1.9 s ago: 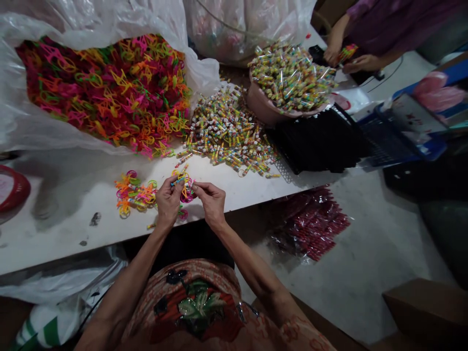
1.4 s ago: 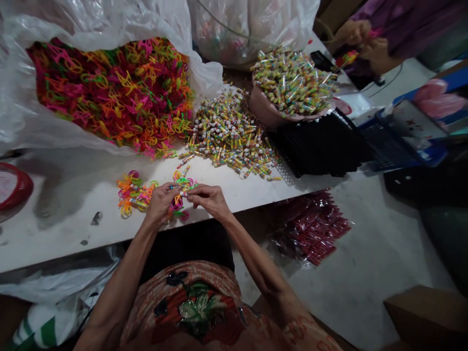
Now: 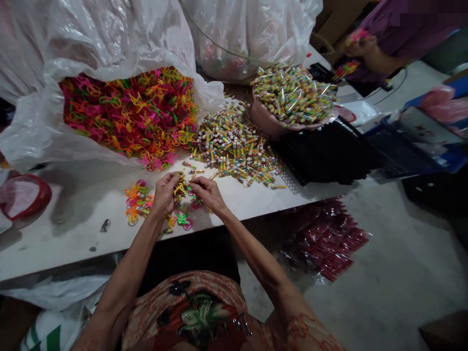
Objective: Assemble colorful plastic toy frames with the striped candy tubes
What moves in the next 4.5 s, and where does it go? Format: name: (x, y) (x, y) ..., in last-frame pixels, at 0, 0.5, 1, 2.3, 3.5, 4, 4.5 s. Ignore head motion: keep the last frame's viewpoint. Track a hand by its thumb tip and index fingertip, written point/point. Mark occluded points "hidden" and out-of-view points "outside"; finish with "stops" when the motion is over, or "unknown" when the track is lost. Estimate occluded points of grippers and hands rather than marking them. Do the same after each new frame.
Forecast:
striped candy tube: (189, 183) (187, 187) (184, 196) hidden hidden hidden hidden
pink plastic toy frame: hidden hidden hidden (178, 179) (175, 188) (167, 198) hidden
striped candy tube: hidden hidden hidden (183, 172) (179, 182) (176, 193) hidden
left hand: (183, 174)/(180, 174) (183, 173)/(182, 178) (186, 184)/(185, 188) (181, 171)/(178, 169) (176, 173)/(173, 180) (164, 181)/(161, 190) (169, 162)/(163, 164)
right hand: (188, 184)/(187, 185) (185, 187)/(183, 187) (183, 199)/(179, 199) (183, 173)/(183, 174) (178, 187)/(174, 185) (176, 192)/(176, 189) (192, 173)/(191, 173)

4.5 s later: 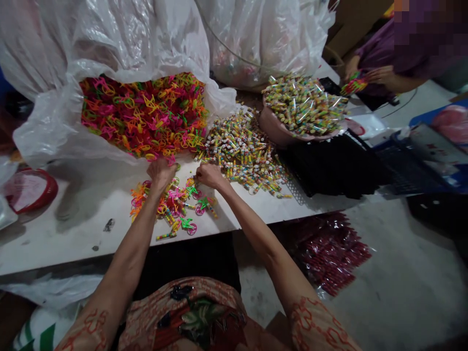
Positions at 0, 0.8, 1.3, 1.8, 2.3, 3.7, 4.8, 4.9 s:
pink and yellow toy frame: (169, 163) (176, 181) (178, 187) (180, 192) (178, 196) (177, 200) hidden hidden
striped candy tube: (197, 176) (183, 181) (185, 190) (186, 201) (184, 193) hidden hidden hidden
left hand: (176, 165)/(170, 166) (178, 180)/(174, 177) (181, 183)/(174, 182) (184, 188)/(178, 186) (180, 194)/(176, 193) unknown
right hand: (198, 176)/(197, 177) (182, 182)/(180, 181) (184, 193)/(182, 190) (186, 196)/(181, 195) (186, 202)/(179, 202) (214, 177)/(206, 177) (209, 181)/(206, 176) (204, 181)/(202, 179)

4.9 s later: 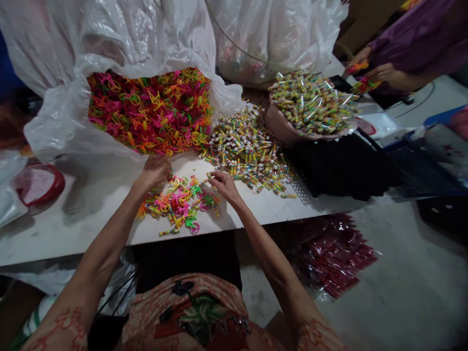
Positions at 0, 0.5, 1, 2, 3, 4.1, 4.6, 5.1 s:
green and red toy frame: (169, 175) (185, 179) (188, 180) (181, 179) hidden hidden hidden hidden
striped candy tube: (209, 176) (193, 185) (194, 187) (183, 185) hidden hidden hidden hidden
orange plastic toy frame: hidden hidden hidden hidden (160, 146) (146, 149) (172, 159) (183, 183)
striped candy tube: hidden hidden hidden hidden (229, 151) (202, 166) (201, 168) (191, 186)
left hand: (166, 173)/(170, 175) (188, 181)/(182, 182) (189, 183)/(184, 187) (180, 178)/(179, 188) (170, 154)/(173, 153) (160, 144)/(150, 146) (178, 151)/(171, 165) (187, 175)/(188, 181)
right hand: (208, 179)/(206, 176) (193, 188)/(191, 186) (193, 190)/(190, 186) (182, 189)/(181, 186) (225, 155)/(223, 153) (199, 169)/(201, 171) (199, 169)/(199, 168) (191, 189)/(189, 189)

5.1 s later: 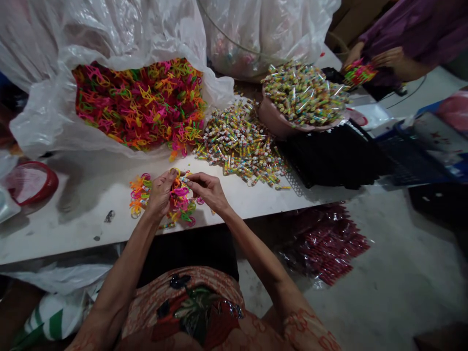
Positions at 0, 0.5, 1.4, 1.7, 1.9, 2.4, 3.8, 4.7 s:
orange plastic toy frame: (178, 176) (181, 182) (179, 183) (177, 182) (172, 184) hidden hidden hidden
striped candy tube: (185, 179) (186, 186) (183, 187) (178, 191) (185, 184) hidden hidden hidden
pink plastic toy frame: hidden hidden hidden hidden hidden (165, 153) (182, 170) (182, 171)
striped candy tube: hidden hidden hidden hidden hidden (202, 145) (188, 174) (185, 177)
left hand: (180, 168)/(182, 174) (187, 178)/(188, 179) (185, 178)/(184, 183) (180, 178)/(179, 184) (169, 160)/(167, 163) (173, 152)/(169, 153) (182, 174)/(174, 171) (181, 172)/(172, 169)
right hand: (185, 182)/(184, 182) (184, 193)/(179, 192) (182, 193)/(177, 192) (177, 192)/(173, 189) (182, 182)/(179, 176) (201, 151)/(197, 152) (187, 174)/(186, 174) (183, 182)/(180, 178)

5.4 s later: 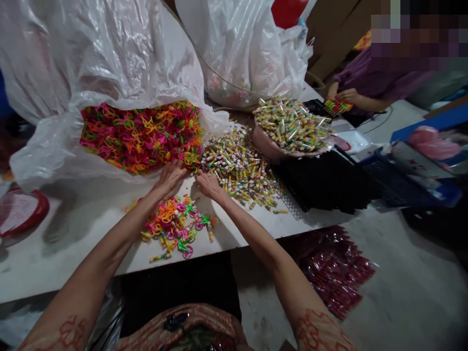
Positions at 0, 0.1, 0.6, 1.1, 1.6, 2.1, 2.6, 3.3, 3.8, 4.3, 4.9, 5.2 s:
pink and orange toy frame: (180, 164) (178, 163) (173, 193) (169, 197) (170, 196) (171, 203) (172, 209) hidden hidden hidden hidden hidden
striped candy tube: (196, 175) (196, 174) (184, 188) (178, 200) (176, 202) (176, 204) (176, 207) hidden hidden hidden hidden hidden
yellow and pink toy frame: hidden hidden hidden hidden hidden hidden hidden (193, 164) (192, 182) (192, 200) (189, 205) (188, 207)
striped candy tube: hidden hidden hidden hidden hidden hidden hidden (206, 173) (204, 181) (201, 194) (200, 207) (194, 210)
left hand: (183, 173)/(186, 173) (184, 172)/(186, 171) (171, 175)/(178, 181) (164, 177)/(178, 182) (172, 181)/(174, 188) (172, 185)/(166, 180) (175, 190)/(174, 194) (186, 159)/(189, 152) (195, 187)/(191, 177) (195, 204)/(196, 197) (199, 214)/(192, 206) (191, 212)/(187, 209)
right hand: (202, 180)/(197, 182) (201, 179)/(196, 181) (178, 194)/(182, 190) (176, 196)/(185, 195) (176, 203)/(177, 201) (175, 203)/(173, 204) (173, 209)/(169, 209) (201, 175)/(203, 177) (196, 185)/(198, 179) (196, 197)/(200, 195) (193, 206)/(201, 204) (197, 209)/(201, 204)

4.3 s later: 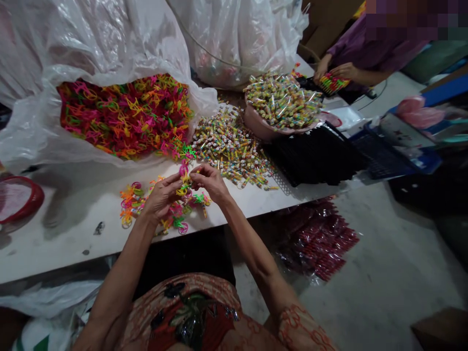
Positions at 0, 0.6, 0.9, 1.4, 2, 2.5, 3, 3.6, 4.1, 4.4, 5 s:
yellow and pink toy frame: (184, 178) (182, 184) (180, 185) (180, 188) (173, 187) (170, 187) hidden hidden hidden hidden hidden
striped candy tube: (192, 172) (192, 185) (186, 187) (184, 193) (178, 187) (176, 188) hidden hidden hidden hidden hidden
green plastic toy frame: (187, 152) (187, 152) (187, 152) (187, 152) (187, 152) (187, 152) (187, 152) (189, 149) (191, 165) (182, 172) (188, 189)
striped candy tube: hidden hidden hidden hidden hidden hidden hidden (212, 156) (200, 169) (196, 178) (195, 181)
left hand: (186, 182)/(188, 176) (190, 190)/(184, 185) (183, 189)/(180, 188) (183, 194)/(175, 197) (175, 192)/(170, 196) (175, 189)/(170, 194) unknown
right hand: (187, 174)/(192, 174) (185, 183)/(193, 183) (189, 186)/(193, 182) (185, 193)/(187, 190) (176, 189)/(177, 187) (177, 188)/(173, 186) (190, 181)/(186, 176) (211, 157)/(208, 155) (200, 167)/(200, 168) (197, 175)/(197, 175) (195, 179)/(193, 177)

